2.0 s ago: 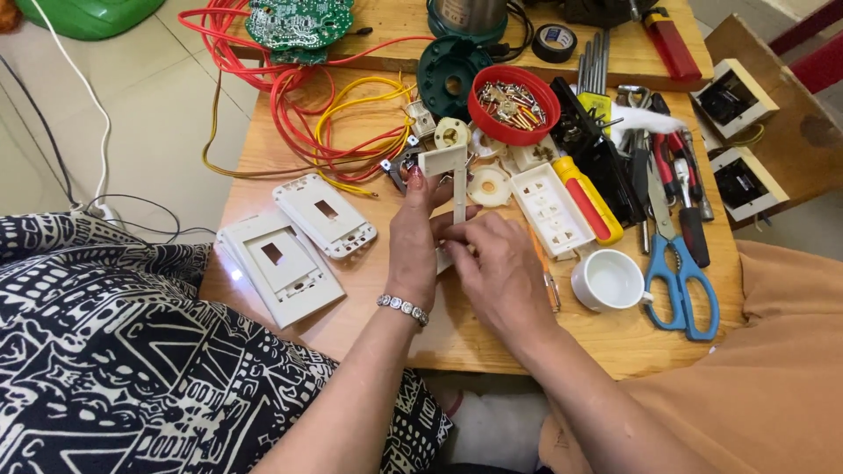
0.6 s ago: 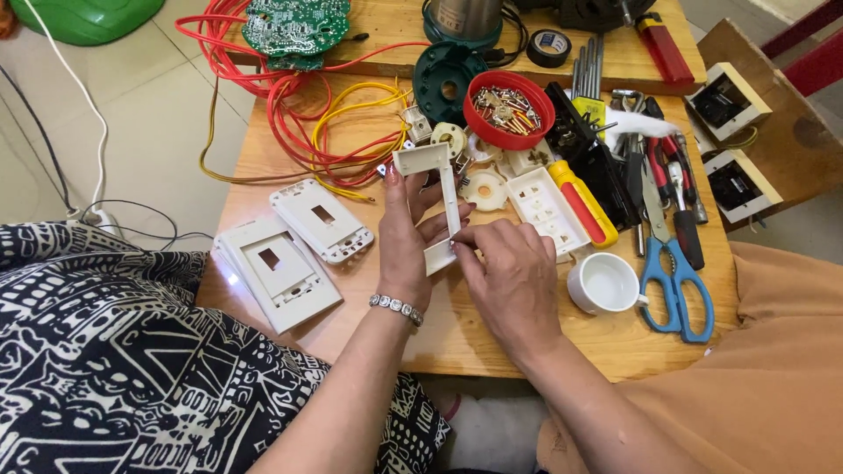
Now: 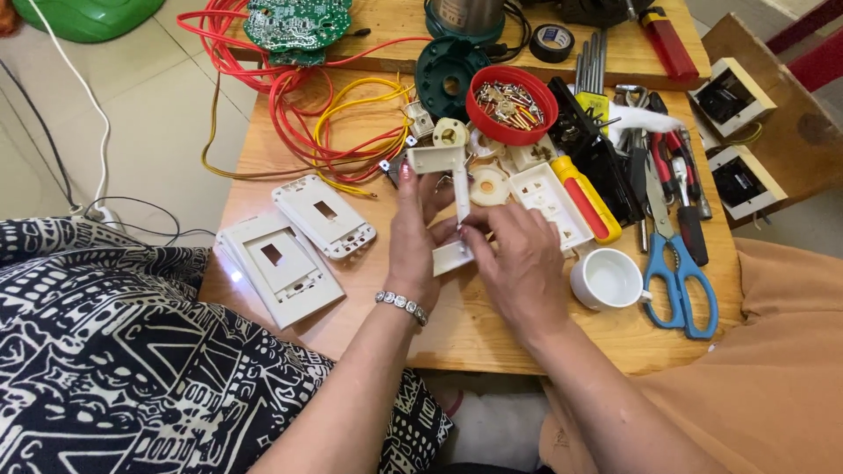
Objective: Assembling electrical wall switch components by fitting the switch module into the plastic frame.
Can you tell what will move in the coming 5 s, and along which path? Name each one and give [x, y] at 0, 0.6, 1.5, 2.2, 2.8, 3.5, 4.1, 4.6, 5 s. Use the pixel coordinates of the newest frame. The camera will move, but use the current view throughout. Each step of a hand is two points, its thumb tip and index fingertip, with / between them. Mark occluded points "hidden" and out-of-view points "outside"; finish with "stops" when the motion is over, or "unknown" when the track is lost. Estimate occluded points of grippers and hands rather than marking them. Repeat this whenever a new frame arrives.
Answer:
white open rectangular plastic frame: [441, 208] [434, 207] [418, 206] [454, 216] [453, 218] [446, 215] [444, 222] [452, 229] [428, 193]
left hand: [399, 171]/[436, 165] [384, 176]/[424, 166] [363, 181]/[408, 168] [406, 188]/[432, 188] [442, 199]/[446, 167] [447, 209]/[453, 176] [438, 214]/[442, 179] [443, 210]/[451, 178] [435, 202]/[442, 177]
right hand: [466, 229]/[467, 222] [472, 222]/[469, 215] [463, 234]/[461, 223] [508, 205]/[504, 195] [477, 224]/[469, 211] [445, 239]/[438, 227] [450, 239]/[443, 226] [472, 177]/[465, 167] [489, 174]/[482, 162]

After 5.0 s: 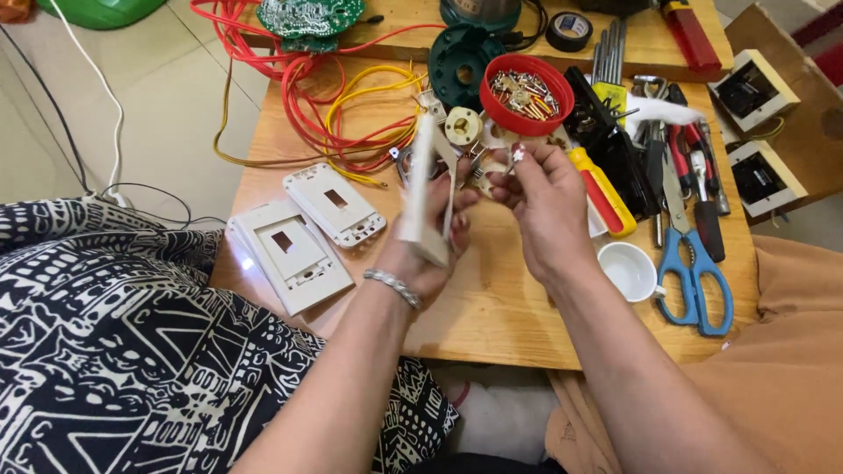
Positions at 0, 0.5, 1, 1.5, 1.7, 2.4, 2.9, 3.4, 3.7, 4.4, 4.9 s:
white open rectangular plastic frame: [429, 188] [394, 184] [387, 162] [348, 197] [342, 198] [282, 254] [314, 273] stops
white rounded switch mounting plate: [333, 203] [333, 203] [333, 203] [333, 203] [333, 203] [333, 203] [314, 214] [306, 207] [308, 206] [304, 214] [309, 218]
left hand: [437, 197]/[445, 172] [382, 168]/[391, 152] [341, 154]/[360, 145] [358, 159]/[380, 146] [352, 174]/[378, 155] [427, 199]/[481, 191] [441, 197]/[492, 191] [454, 198]/[494, 192] [450, 202]/[494, 196] [446, 209]/[487, 198] [443, 211]/[484, 196]
right hand: [492, 169]/[484, 156] [479, 187]/[469, 174] [468, 193]/[452, 183] [412, 220]/[411, 226] [406, 227]/[411, 231] [346, 260]/[358, 275] [376, 252]/[376, 232] [370, 237]/[376, 227] [366, 231]/[380, 229] [352, 221]/[364, 222] [321, 232]/[367, 216]

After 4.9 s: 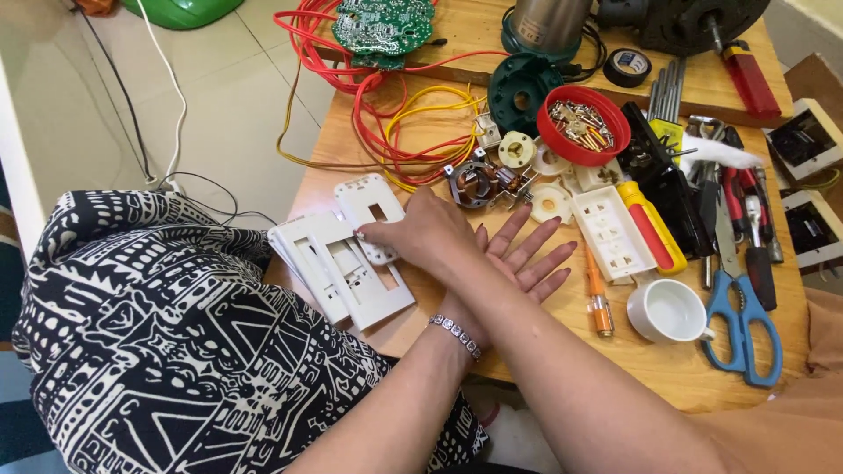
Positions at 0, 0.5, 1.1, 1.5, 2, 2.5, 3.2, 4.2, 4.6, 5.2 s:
white rounded switch mounting plate: [375, 215] [411, 208] [544, 228] [542, 230] [536, 229] [528, 225] [523, 224] [524, 225] [518, 225] [517, 226]
left hand: [485, 219]/[527, 207] [487, 228]/[520, 220] [468, 209]/[489, 203] [480, 204]/[494, 198] [482, 206]/[503, 202] [475, 203]/[494, 194] stops
right hand: [369, 230]/[410, 217] [399, 211]/[408, 211] [508, 229]/[513, 236] [576, 233]/[557, 216] [550, 218]/[559, 202] [550, 223]/[548, 201] [535, 230]/[531, 219] [529, 208]/[531, 201] [514, 208]/[513, 204] [523, 200]/[526, 195]

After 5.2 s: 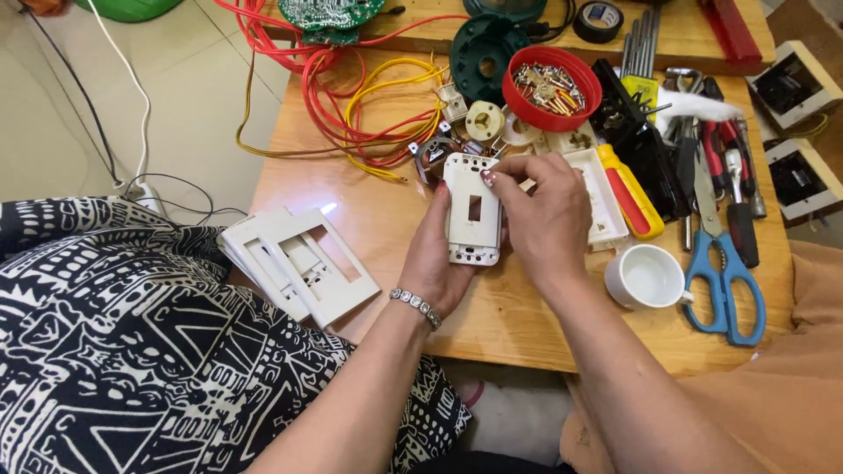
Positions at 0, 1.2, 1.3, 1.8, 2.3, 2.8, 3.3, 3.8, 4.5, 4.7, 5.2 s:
left hand: [442, 188]/[465, 182] [438, 187]/[474, 181] [445, 190]/[477, 186] [434, 190]/[482, 184] [429, 189]/[470, 185] [433, 190]/[483, 189] [438, 182]/[486, 185] [439, 187]/[467, 185] [427, 181]/[445, 166] [427, 183]/[457, 170] [428, 187]/[460, 177]
right hand: [491, 182]/[495, 177] [462, 191]/[462, 186] [464, 181]/[466, 176] [455, 204]/[463, 200] [457, 239]/[455, 234] [460, 207]/[464, 201] [462, 213]/[466, 208] [458, 255]/[459, 248] [495, 236]/[498, 232] [465, 240]/[465, 233] [467, 228]/[468, 226]

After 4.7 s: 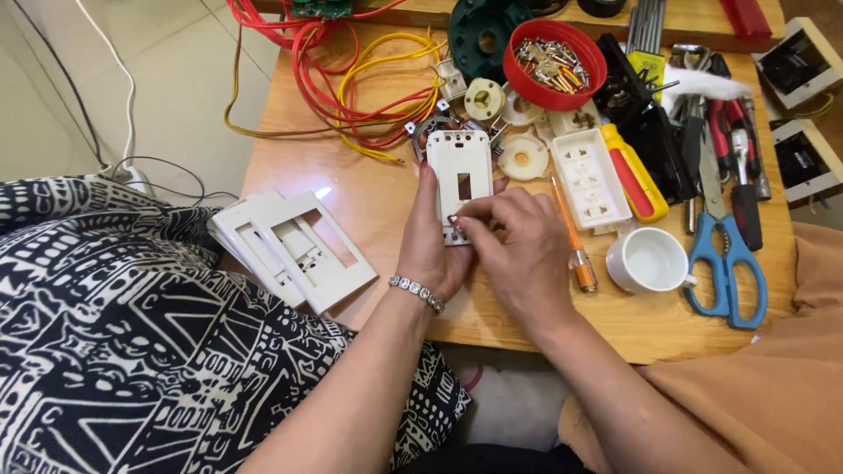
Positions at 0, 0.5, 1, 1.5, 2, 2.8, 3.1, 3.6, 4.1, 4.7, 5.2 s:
left hand: [423, 166]/[453, 153] [424, 170]/[456, 161] [426, 171]/[456, 161] [429, 176]/[464, 165] [425, 174]/[463, 163] [428, 181]/[467, 170] [427, 175]/[464, 164] [421, 179]/[455, 167] stops
right hand: [461, 224]/[462, 217] [464, 212]/[464, 209] [455, 199]/[458, 195] [469, 168]/[472, 164] [448, 183]/[453, 179] [463, 184]/[464, 181] [478, 216]/[482, 210] [462, 215]/[466, 211] [460, 217]/[461, 211] [482, 216]/[482, 212] [468, 209]/[467, 207]

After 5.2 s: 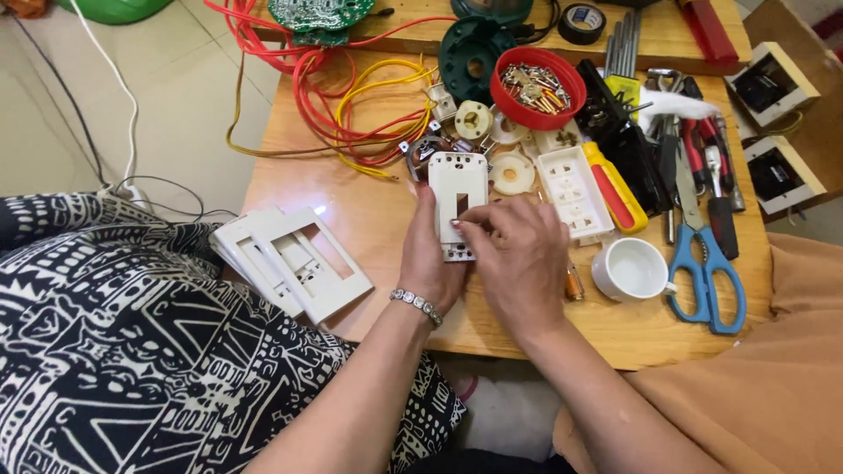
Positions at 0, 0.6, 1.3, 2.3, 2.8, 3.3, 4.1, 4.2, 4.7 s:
left hand: [419, 191]/[446, 178] [421, 186]/[452, 173] [422, 190]/[455, 180] [424, 185]/[465, 177] [417, 186]/[439, 170] [411, 182]/[436, 164] [426, 179]/[457, 178] [427, 178]/[450, 175] [427, 177]/[443, 173]
right hand: [464, 218]/[462, 216] [481, 222]/[485, 214] [471, 199]/[472, 196] [456, 208]/[459, 204] [468, 226]/[472, 222] [474, 230]/[478, 224] [500, 164]/[498, 160] [495, 167]/[490, 164] [493, 169]/[492, 153]

